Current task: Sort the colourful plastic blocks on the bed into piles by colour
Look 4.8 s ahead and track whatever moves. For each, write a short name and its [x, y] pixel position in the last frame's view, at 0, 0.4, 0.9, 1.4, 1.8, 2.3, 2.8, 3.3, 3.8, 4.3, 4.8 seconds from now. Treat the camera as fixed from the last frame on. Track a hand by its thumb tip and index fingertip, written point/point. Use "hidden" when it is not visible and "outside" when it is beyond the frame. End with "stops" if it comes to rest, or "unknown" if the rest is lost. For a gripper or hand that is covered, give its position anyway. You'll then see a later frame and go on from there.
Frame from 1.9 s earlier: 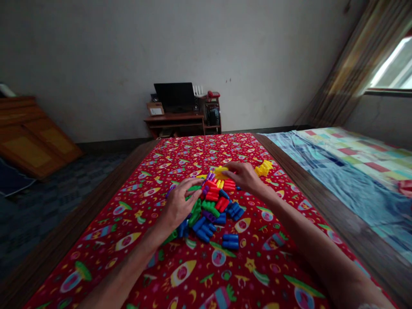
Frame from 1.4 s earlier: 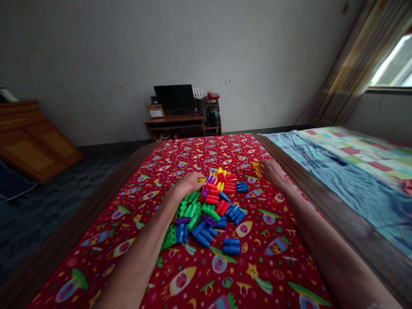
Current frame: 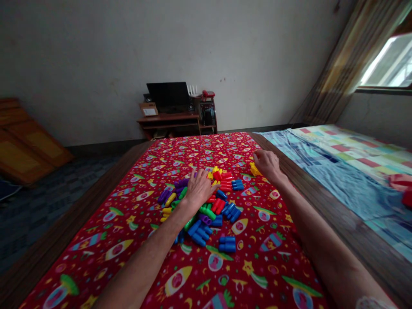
yellow plastic block: [216, 183] [215, 182] [262, 162] [261, 164] hidden hidden hidden hidden hidden hidden hidden
yellow plastic block: [215, 171] [215, 171] [215, 171] [216, 168] [226, 168] [272, 162] hidden hidden hidden hidden hidden
yellow plastic block: hidden hidden [220, 172] [220, 172] [217, 174] [214, 176] [215, 175] [243, 156] [260, 162] hidden hidden
yellow plastic block: [171, 199] [171, 199] [171, 199] [171, 199] [171, 199] [171, 199] [171, 199] [171, 198] [171, 197] [202, 189] [259, 161]
left hand: [216, 184]/[210, 186] [215, 185]/[216, 182] [218, 183]/[220, 182] [216, 169]/[217, 168] [224, 168]/[226, 158] [215, 180]/[217, 171] [214, 175]/[217, 166] [206, 166]/[205, 157] [171, 201]/[169, 203] [198, 190]/[199, 189] [164, 219]/[167, 213]
right hand: [255, 156]/[253, 160] [221, 185]/[214, 185] [268, 162]/[265, 162] [272, 163]/[269, 164] [229, 168]/[228, 169] [278, 162]/[277, 162] [258, 160]/[258, 164] [248, 157]/[246, 161] unknown

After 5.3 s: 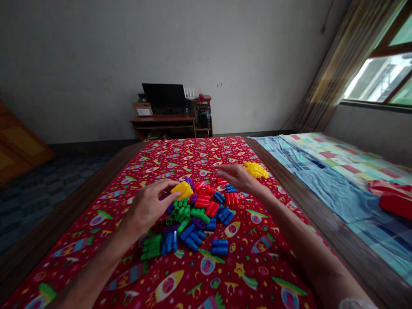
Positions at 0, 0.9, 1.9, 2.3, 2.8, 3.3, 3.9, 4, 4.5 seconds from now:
yellow plastic block: [182, 191] [256, 168] hidden hidden hidden hidden hidden hidden hidden
left hand: [181, 192]/[180, 187] [194, 210]/[202, 207] [193, 213]/[202, 208] [192, 215]/[201, 208] [192, 214]/[200, 208] [196, 209]/[204, 201] [201, 215]/[201, 207] [195, 208]/[196, 206] [183, 200]/[187, 191]
right hand: [222, 173]/[215, 171] [264, 163]/[264, 167] [245, 172]/[249, 162] [244, 169]/[248, 160] [245, 161]/[247, 155] [236, 159]/[236, 158] [216, 183]/[212, 179] [207, 183]/[202, 183] [201, 186]/[197, 185]

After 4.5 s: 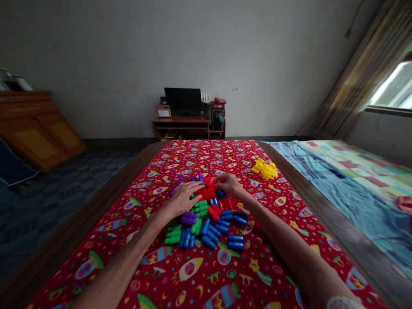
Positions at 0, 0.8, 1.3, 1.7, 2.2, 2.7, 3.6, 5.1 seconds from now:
red plastic block: [209, 182] [240, 169] [240, 169] [240, 169] [240, 169] hidden hidden hidden
red plastic block: [200, 192] [208, 179] [243, 170] [244, 171] [244, 171] hidden hidden hidden
red plastic block: hidden [199, 196] [201, 198] [204, 199] [201, 191] [236, 173] hidden hidden
red plastic block: hidden hidden hidden [206, 202] [206, 202] [198, 203] [202, 193] hidden
left hand: [201, 195]/[203, 187] [204, 181]/[203, 177] [201, 201]/[203, 200] [198, 199]/[202, 199] [194, 199]/[197, 197] [194, 199]/[196, 200] [197, 195]/[201, 193] [207, 196]/[208, 196]
right hand: [216, 184]/[213, 182] [207, 184]/[203, 176] [239, 170]/[239, 166] [210, 192]/[208, 194] [207, 194]/[209, 196] [240, 175]/[236, 174] [230, 171]/[230, 169] [212, 187]/[216, 190]

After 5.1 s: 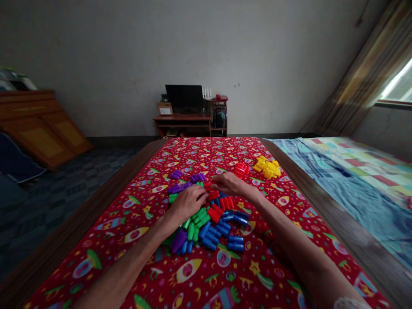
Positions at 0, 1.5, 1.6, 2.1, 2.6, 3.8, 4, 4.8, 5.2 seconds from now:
red plastic block: [213, 195] [206, 189] [218, 181] [238, 170] hidden hidden hidden hidden hidden
red plastic block: [214, 214] [214, 214] [214, 214] [215, 215] [206, 181] hidden hidden hidden hidden
red plastic block: [227, 203] [227, 203] [227, 203] [227, 203] [227, 203] [225, 203] [228, 195] [243, 173] hidden
purple plastic block: hidden hidden hidden hidden hidden hidden hidden [199, 178] [208, 181]
left hand: [207, 195]/[208, 195] [207, 188]/[202, 184] [203, 186]/[202, 182] [217, 215]/[221, 207] [203, 184]/[203, 182] [181, 181]/[184, 174] [176, 180]/[180, 176] [174, 170]/[178, 167] [198, 177]/[207, 176]
right hand: [212, 186]/[216, 189] [207, 191]/[208, 192] [213, 181]/[214, 182] [241, 166]/[239, 170] [205, 185]/[208, 185] [222, 202]/[220, 198] [227, 190]/[222, 187] [219, 175]/[218, 178] [211, 185]/[207, 175]

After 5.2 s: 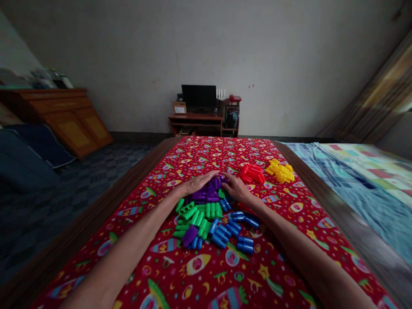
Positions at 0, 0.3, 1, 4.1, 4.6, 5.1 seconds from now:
purple plastic block: [219, 180] [218, 182] [294, 192] hidden [300, 202] [300, 202]
left hand: [210, 176]/[219, 175] [212, 241]/[224, 218] [218, 200]/[223, 192] [236, 233]/[246, 220] [217, 209]/[222, 198] [207, 198]/[207, 185]
right hand: [222, 184]/[218, 174] [220, 186]/[214, 182] [298, 194]/[292, 191] unknown

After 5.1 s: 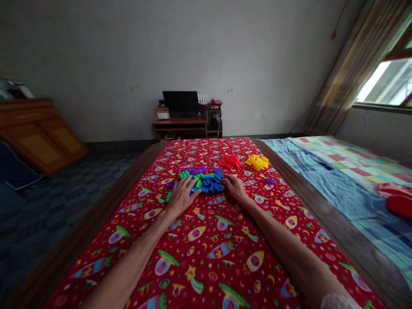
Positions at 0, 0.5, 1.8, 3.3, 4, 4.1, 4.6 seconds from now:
purple plastic block: hidden [188, 168] [217, 172] [265, 176] [265, 176] [265, 176] hidden
purple plastic block: hidden hidden hidden [219, 175] [269, 174] stops
purple plastic block: hidden hidden hidden hidden [205, 172] [205, 169] [230, 172]
left hand: [198, 189]/[197, 178] [193, 171]/[191, 168] [217, 167]/[216, 164] [209, 167]/[209, 166] [210, 176]/[209, 175] [208, 171]/[208, 171] [217, 170]/[219, 165]
right hand: [224, 180]/[220, 176] [228, 180]/[222, 179] [222, 174]/[220, 175] [222, 179]/[219, 172] [273, 171]/[273, 176] [274, 168]/[273, 172] [235, 171]/[230, 169]

